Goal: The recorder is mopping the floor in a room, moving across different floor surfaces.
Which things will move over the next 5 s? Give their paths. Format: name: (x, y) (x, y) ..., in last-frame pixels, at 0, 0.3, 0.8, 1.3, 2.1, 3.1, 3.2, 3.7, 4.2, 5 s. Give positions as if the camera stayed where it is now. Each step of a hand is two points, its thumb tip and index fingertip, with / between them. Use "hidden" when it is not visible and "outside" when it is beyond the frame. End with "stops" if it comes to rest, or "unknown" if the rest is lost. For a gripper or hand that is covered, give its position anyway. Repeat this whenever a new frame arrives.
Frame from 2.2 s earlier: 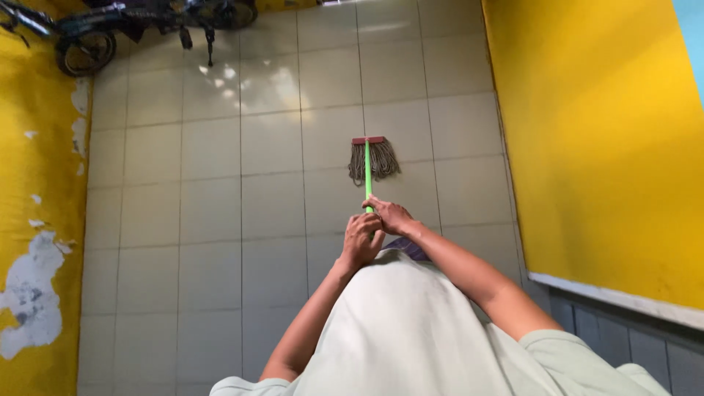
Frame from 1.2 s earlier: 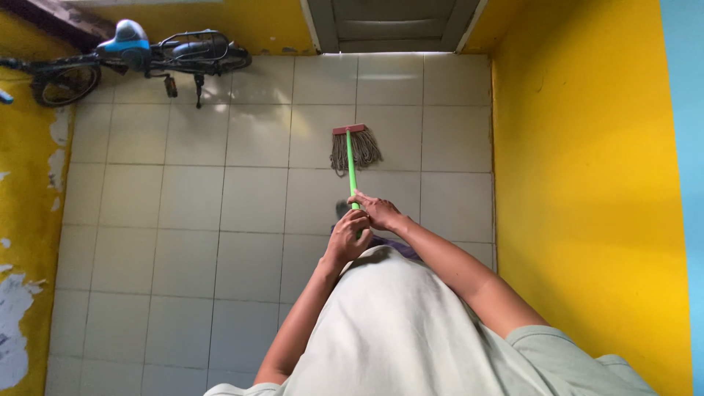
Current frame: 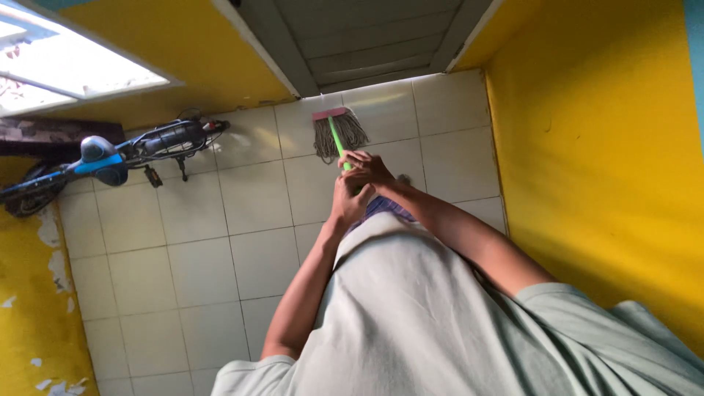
string mop with green handle: (337, 135) (370, 120) (500, 55) (469, 87) (373, 87) (256, 143) (265, 144) (340, 94) (451, 77) (501, 89)
left hand: (371, 187)/(371, 181) (419, 154)/(416, 155) (480, 98)/(452, 126) (464, 131)/(463, 132) (387, 132)/(384, 138) (316, 140)/(316, 151) (324, 137)/(320, 150) (389, 130)/(388, 130) (473, 147)/(469, 142) (465, 127)/(463, 133)
right hand: (346, 179)/(342, 167) (360, 142)/(367, 140) (426, 94)/(438, 111) (428, 118)/(445, 112) (358, 130)/(365, 117) (282, 172)/(291, 165) (292, 170)/(298, 165) (354, 137)/(359, 132) (437, 129)/(442, 127) (447, 123)/(457, 128)

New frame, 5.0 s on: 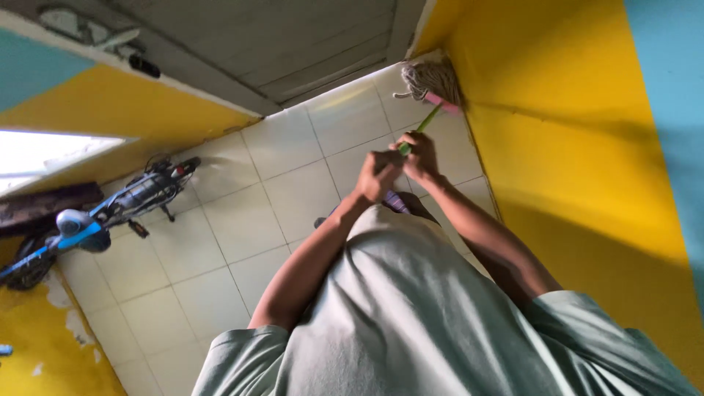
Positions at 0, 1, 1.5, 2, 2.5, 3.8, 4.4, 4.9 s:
string mop with green handle: (432, 113) (208, 239) (283, 239) (448, 194) (439, 250) (302, 349) (457, 305) (499, 340)
left hand: (398, 166)/(398, 171) (228, 281)/(231, 282) (295, 289)/(297, 284) (417, 269)/(412, 264) (408, 299)/(397, 302) outside outside/(447, 390) outside
right hand: (391, 148)/(402, 151) (237, 257)/(240, 253) (298, 254)/(304, 248) (405, 219)/(415, 219) (393, 253)/(398, 256) (321, 346)/(322, 341) (429, 316)/(436, 315) (442, 332)/(448, 332)

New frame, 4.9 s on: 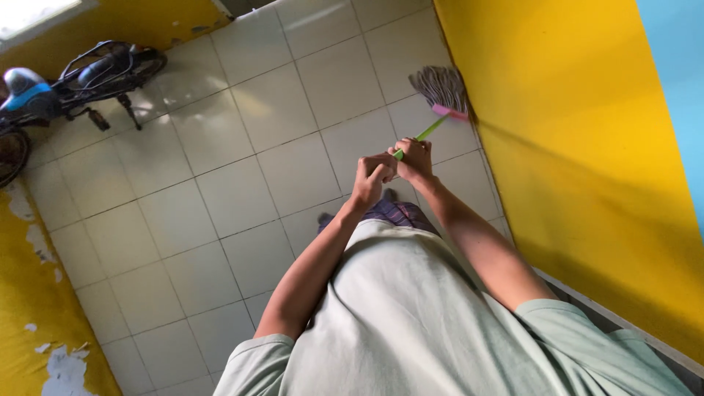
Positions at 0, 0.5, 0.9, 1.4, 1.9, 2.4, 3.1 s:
string mop with green handle: (440, 120) (342, 153) (248, 220) (288, 249) (422, 203) (474, 233) (317, 293)
left hand: (388, 168)/(383, 176) (341, 216)/(336, 221) (292, 262)/(293, 267) (323, 277)/(327, 273) (434, 289)/(427, 284) (444, 316)/(438, 310) (350, 372)/(352, 369)
right hand: (389, 151)/(396, 155) (333, 181)/(341, 183) (280, 238)/(281, 232) (312, 243)/(310, 239) (403, 225)/(410, 230) (426, 254)/(431, 258) (325, 308)/(332, 307)

